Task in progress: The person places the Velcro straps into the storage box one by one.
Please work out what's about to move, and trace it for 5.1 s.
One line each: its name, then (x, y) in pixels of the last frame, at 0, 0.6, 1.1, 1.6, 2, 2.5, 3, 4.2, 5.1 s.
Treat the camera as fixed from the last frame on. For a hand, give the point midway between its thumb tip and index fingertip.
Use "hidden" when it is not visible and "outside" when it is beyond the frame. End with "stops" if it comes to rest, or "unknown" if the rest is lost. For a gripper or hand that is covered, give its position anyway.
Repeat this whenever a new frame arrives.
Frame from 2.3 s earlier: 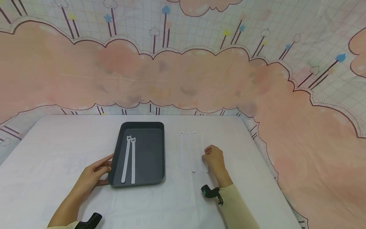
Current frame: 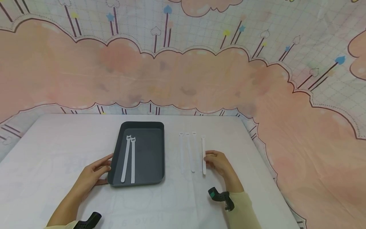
white Velcro strap: (204, 156) (200, 154) (193, 154) (186, 153) (180, 152) (172, 151) (164, 152) (150, 155) (143, 156)
right hand: (201, 156) (197, 156) (189, 155) (182, 155) (176, 155) (169, 154) (161, 155) (146, 157) (140, 158)

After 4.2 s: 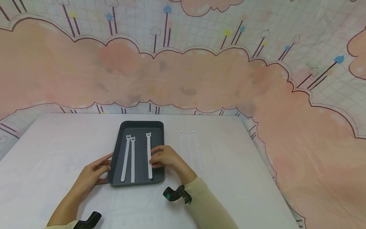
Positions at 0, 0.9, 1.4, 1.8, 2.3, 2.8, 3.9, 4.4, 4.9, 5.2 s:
white Velcro strap: (149, 155) (142, 156) (139, 156) (139, 157) stops
right hand: (146, 157) (139, 159) (136, 160) (136, 161) (136, 161) (151, 146) (196, 149) (194, 153) stops

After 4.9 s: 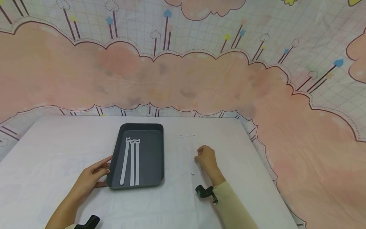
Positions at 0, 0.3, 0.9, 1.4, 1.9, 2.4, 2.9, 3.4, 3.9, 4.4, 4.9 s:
white Velcro strap: (197, 154) (196, 154) (197, 153) (200, 148) (201, 149) (195, 143) (179, 142) (162, 145) (152, 149) (146, 153) (144, 155)
right hand: (193, 155) (192, 154) (194, 153) (196, 153) (198, 150) (191, 145) (175, 144) (159, 147) (148, 153) (142, 157) (142, 157)

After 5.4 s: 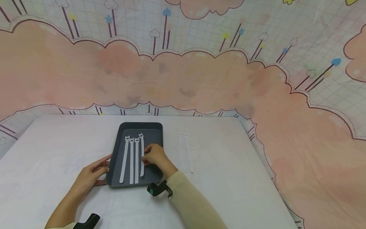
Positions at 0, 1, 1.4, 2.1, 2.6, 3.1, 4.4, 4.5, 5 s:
white Velcro strap: (189, 153) (189, 153) (189, 153) (189, 153) (189, 153) (188, 153) (188, 151) (188, 150) (183, 145)
right hand: (140, 156) (143, 152) (165, 136) (187, 152) (186, 155) (185, 154) (186, 150) (185, 150) (181, 150)

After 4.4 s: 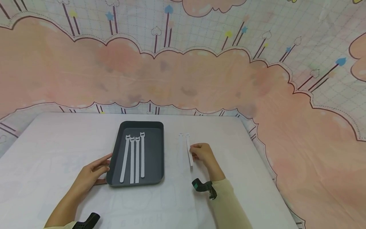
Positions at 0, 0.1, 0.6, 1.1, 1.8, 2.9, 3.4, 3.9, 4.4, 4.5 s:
white Velcro strap: (189, 151) (189, 150) (184, 145) (176, 145) (158, 144) (150, 147) stops
right hand: (187, 149) (186, 149) (182, 149) (173, 147) (155, 148) (147, 154) (147, 153) (148, 153) (161, 138) (169, 137)

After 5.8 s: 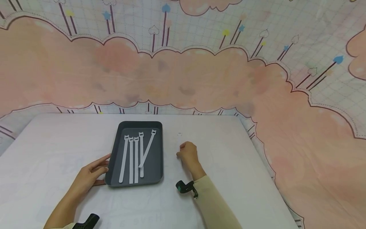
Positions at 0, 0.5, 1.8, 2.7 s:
white Velcro strap: (180, 152) (181, 151) (165, 146) (155, 149)
right hand: (176, 152) (176, 150) (161, 146) (152, 150)

